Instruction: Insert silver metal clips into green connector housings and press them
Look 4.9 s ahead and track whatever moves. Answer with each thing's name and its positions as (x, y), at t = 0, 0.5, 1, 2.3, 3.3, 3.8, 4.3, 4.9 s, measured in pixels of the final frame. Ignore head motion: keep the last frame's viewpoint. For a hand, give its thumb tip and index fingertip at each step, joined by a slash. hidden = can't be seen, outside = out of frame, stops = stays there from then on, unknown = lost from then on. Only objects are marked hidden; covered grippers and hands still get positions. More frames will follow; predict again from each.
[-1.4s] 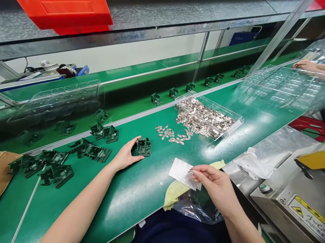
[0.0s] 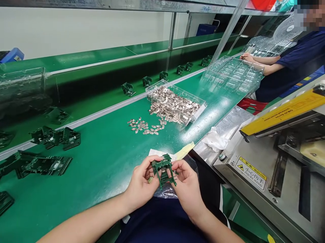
green connector housing: (164, 170) (168, 176) (168, 149) (173, 151) (181, 165) (196, 172) outside outside
green connector housing: hidden hidden hidden outside outside outside outside (219, 177)
ribbed sheet of silver magnet rods: (161, 155) (161, 155) (167, 165) (161, 161) stops
small silver metal clip: (165, 173) (173, 180) hidden hidden hidden hidden hidden hidden
left hand: (163, 172)/(162, 161) (174, 179)/(171, 167) (172, 153)/(168, 143) (174, 154)/(168, 145) (179, 170)/(178, 158) (206, 183)/(210, 169) outside (228, 184)/(231, 166)
right hand: (165, 171)/(172, 171) (176, 177)/(183, 176) (171, 176)/(168, 177) (188, 173)/(185, 170) (186, 166)/(190, 166) (218, 200)/(227, 165) unknown

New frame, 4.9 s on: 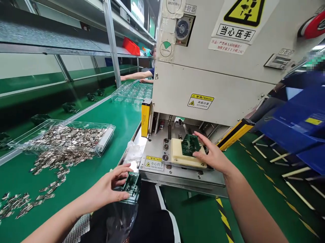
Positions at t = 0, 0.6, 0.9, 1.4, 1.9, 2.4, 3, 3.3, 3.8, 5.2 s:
green connector housing: (131, 187) (92, 168) (69, 157) outside outside outside outside outside stops
small silver metal clip: hidden hidden hidden hidden hidden hidden (56, 174) (41, 199) outside outside

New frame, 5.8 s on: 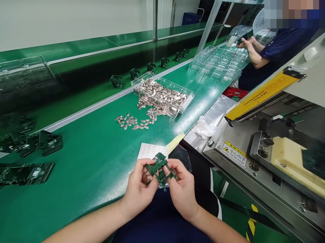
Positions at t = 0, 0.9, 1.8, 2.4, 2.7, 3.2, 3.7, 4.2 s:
green connector housing: (161, 169) (155, 153) (162, 138) (162, 137) (162, 133) (159, 140) (166, 150) (171, 156)
ribbed sheet of silver magnet rods: (153, 153) (153, 153) (161, 156) (162, 155) (162, 151) (153, 147) stops
left hand: (159, 174)/(153, 165) (158, 159)/(149, 149) (161, 143)/(155, 135) (160, 143)/(156, 134) (160, 139)/(155, 130) (163, 145)/(153, 136) (168, 155)/(159, 146) (173, 161)/(164, 150)
right hand: (165, 168)/(165, 172) (177, 164)/(177, 162) (161, 165)/(163, 165) (160, 166)/(162, 165) (165, 160)/(166, 162) (181, 165)/(177, 160) (190, 165)/(187, 163) (183, 159)/(180, 160)

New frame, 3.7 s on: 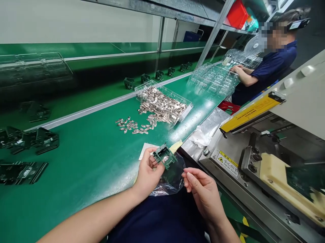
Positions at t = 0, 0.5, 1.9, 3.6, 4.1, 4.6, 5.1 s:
green connector housing: (306, 184) (306, 184) (306, 184) (202, 173) (201, 166) (111, 87) (115, 89)
green connector housing: (165, 156) (170, 162) (177, 168) outside hidden hidden hidden
left hand: (167, 161)/(159, 152) (172, 167)/(163, 157) (176, 175)/(171, 164) (209, 188)/(215, 170) (203, 179)/(208, 168) (119, 86)/(106, 81) (73, 123)/(66, 111)
right hand: (188, 173)/(184, 170) (181, 166)/(179, 166) (178, 166)/(182, 159) unknown

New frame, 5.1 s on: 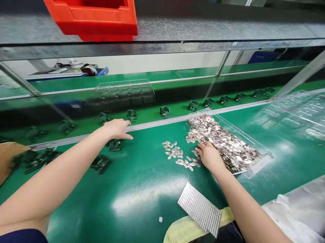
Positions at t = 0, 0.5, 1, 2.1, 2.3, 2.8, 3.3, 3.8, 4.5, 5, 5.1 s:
green connector housing: (115, 144) (134, 159) (140, 167) (202, 242) (201, 241) (208, 233) (218, 205) (217, 202) (216, 199) (218, 221) (223, 233)
ribbed sheet of silver magnet rods: (200, 209) (200, 209) (200, 209) (200, 209) (200, 209) (200, 209) (212, 234) (211, 231) (206, 226) (200, 215) (199, 212)
small silver metal clip: hidden hidden (195, 184) outside outside hidden hidden hidden hidden hidden hidden
left hand: (134, 138)/(132, 126) (145, 162)/(139, 144) (146, 177)/(139, 158) outside/(202, 228) outside/(201, 227) (206, 227)/(207, 210) (213, 209)/(216, 194) (211, 208)/(215, 194) (212, 205)/(214, 190) (224, 231)/(213, 208) (226, 241)/(216, 216)
right hand: (199, 147)/(197, 147) (201, 146)/(198, 146) (198, 185)/(197, 180) outside outside/(217, 241) outside outside outside outside outside outside

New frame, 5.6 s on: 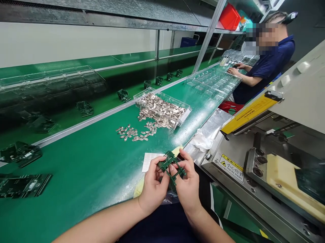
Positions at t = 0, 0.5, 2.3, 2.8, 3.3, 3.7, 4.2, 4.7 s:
green connector housing: (311, 184) (311, 184) (206, 177) (116, 89) (115, 94) stops
green connector housing: (172, 167) (226, 194) hidden hidden hidden hidden hidden hidden
green connector housing: (85, 109) (85, 109) (85, 109) (85, 109) (90, 106) (93, 105) (101, 145) (128, 155)
small silver metal clip: hidden hidden hidden hidden hidden (152, 126) (147, 129) (141, 159)
left hand: (169, 170)/(166, 160) (215, 191)/(221, 172) (213, 191)/(216, 174) (124, 91)/(114, 85) (107, 99)/(95, 90) (99, 108)/(92, 103) (102, 157)/(83, 134) (137, 163)/(126, 147)
right hand: (171, 166)/(173, 169) (232, 217)/(238, 182) unknown

